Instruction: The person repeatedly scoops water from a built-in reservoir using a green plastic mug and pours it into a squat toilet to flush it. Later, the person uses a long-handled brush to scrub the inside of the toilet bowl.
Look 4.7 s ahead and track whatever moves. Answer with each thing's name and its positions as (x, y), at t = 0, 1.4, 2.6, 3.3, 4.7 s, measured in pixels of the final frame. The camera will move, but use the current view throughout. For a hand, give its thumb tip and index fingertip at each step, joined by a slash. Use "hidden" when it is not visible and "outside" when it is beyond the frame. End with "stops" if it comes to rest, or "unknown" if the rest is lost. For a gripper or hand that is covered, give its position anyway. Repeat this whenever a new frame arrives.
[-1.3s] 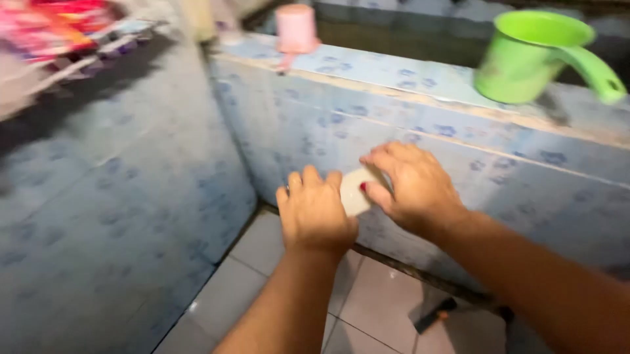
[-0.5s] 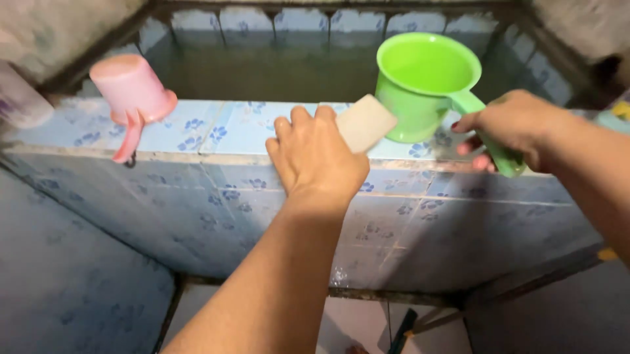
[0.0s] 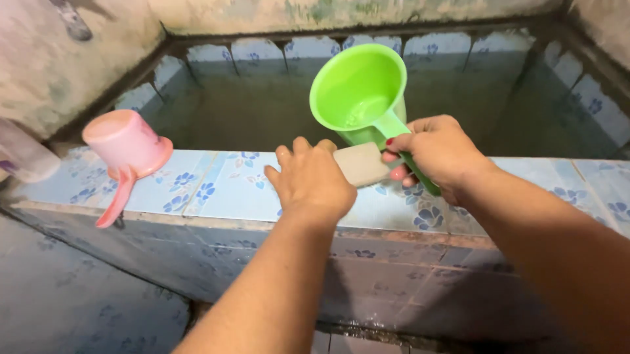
green plastic water scoop: (364, 98) (292, 63) hidden hidden hidden
beige rectangular block: (348, 167) (341, 153) stops
left hand: (338, 185)/(333, 154) (312, 61)/(334, 86) unknown
right hand: (392, 141)/(387, 149) (329, 68)/(333, 82) unknown

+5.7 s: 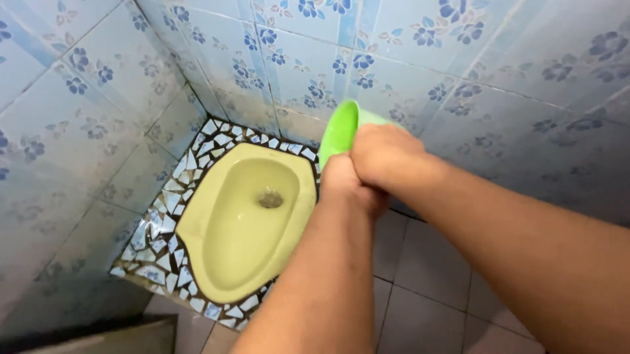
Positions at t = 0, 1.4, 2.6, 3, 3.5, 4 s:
green plastic water scoop: (350, 132) (153, 51) outside hidden hidden hidden
left hand: (363, 144)/(376, 136) (185, 88)/(204, 76) outside unknown
right hand: (363, 152)/(370, 152) (185, 98)/(193, 95) outside unknown

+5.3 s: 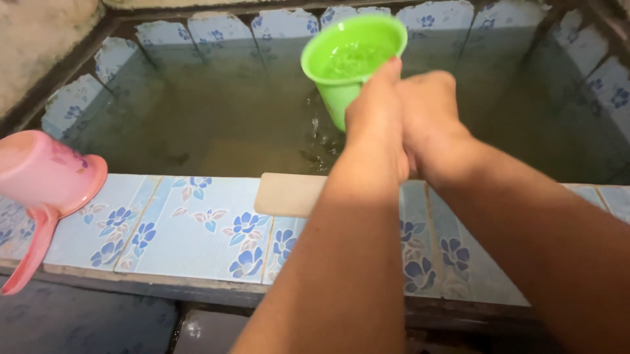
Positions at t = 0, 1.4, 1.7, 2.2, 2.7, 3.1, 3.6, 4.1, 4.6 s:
right hand: (376, 82)/(378, 103) outside unknown

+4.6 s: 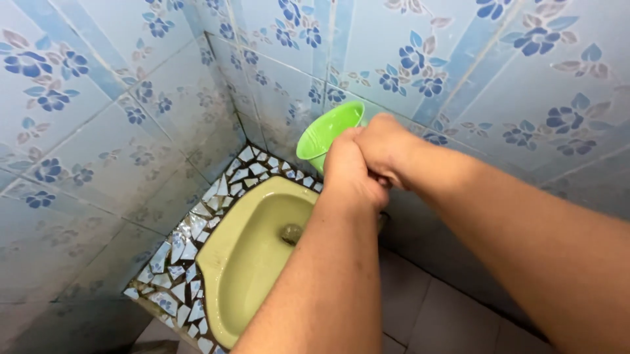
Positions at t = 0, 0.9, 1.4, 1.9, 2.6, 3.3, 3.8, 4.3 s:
green plastic water scoop: (330, 137) (198, 194) (215, 207) (245, 256) (334, 309) (387, 256) outside hidden
left hand: (360, 127)/(373, 129) (223, 187)/(247, 178) (239, 206)/(265, 196) (276, 249)/(295, 233) (356, 308)/(381, 304) (395, 278)/(437, 290) outside unknown
right hand: (363, 142)/(354, 153) (221, 198)/(246, 193) (238, 218)/(261, 211) (265, 268)/(287, 254) outside/(375, 351) (408, 341)/(414, 328) outside unknown

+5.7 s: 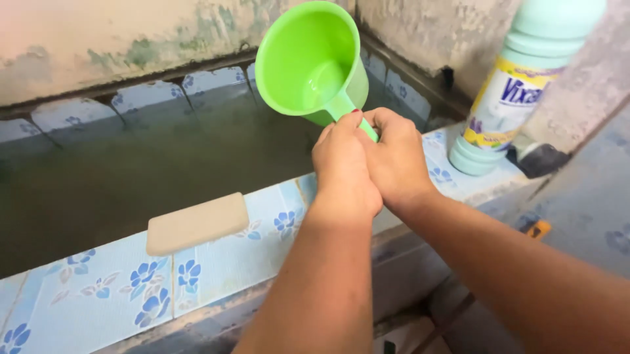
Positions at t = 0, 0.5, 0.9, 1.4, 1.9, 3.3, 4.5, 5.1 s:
green plastic water scoop: (313, 64) (303, 77) (305, 116) (294, 133) (252, 90) hidden hidden hidden
left hand: (353, 112)/(361, 112) (324, 111)/(335, 112) (317, 134)/(324, 133) (302, 139)/(325, 138) (287, 94)/(298, 95) unknown
right hand: (350, 126)/(358, 131) (333, 119)/(341, 119) (321, 132)/(333, 131) (309, 143)/(313, 145) (288, 95)/(291, 114) unknown

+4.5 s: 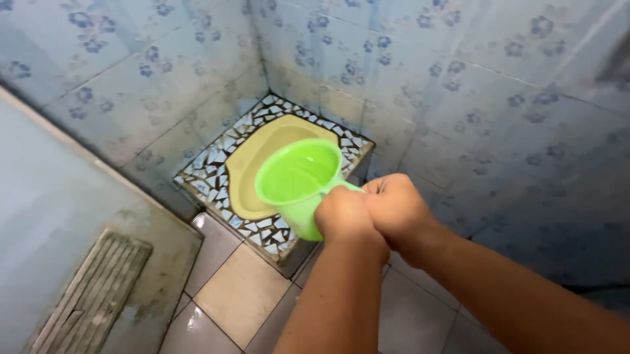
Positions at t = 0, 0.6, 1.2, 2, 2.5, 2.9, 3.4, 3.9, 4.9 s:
green plastic water scoop: (302, 187) (262, 191) (260, 168) (230, 127) (211, 99) (226, 111) (283, 127) (299, 114) (360, 109)
left hand: (347, 183)/(360, 184) (294, 193)/(313, 196) (284, 156)/(299, 155) (245, 123)/(256, 121) (232, 105)/(244, 104) (244, 110)/(257, 111) (299, 131)/(317, 129) (304, 125)/(316, 123) (370, 136)/(387, 142)
right hand: (347, 200)/(354, 219) (286, 197)/(301, 210) (290, 161)/(299, 171) (244, 118)/(259, 122) (212, 95)/(236, 99) (237, 105)/(256, 110) (303, 129)/(310, 129) (314, 137)/(316, 137) (372, 157)/(380, 150)

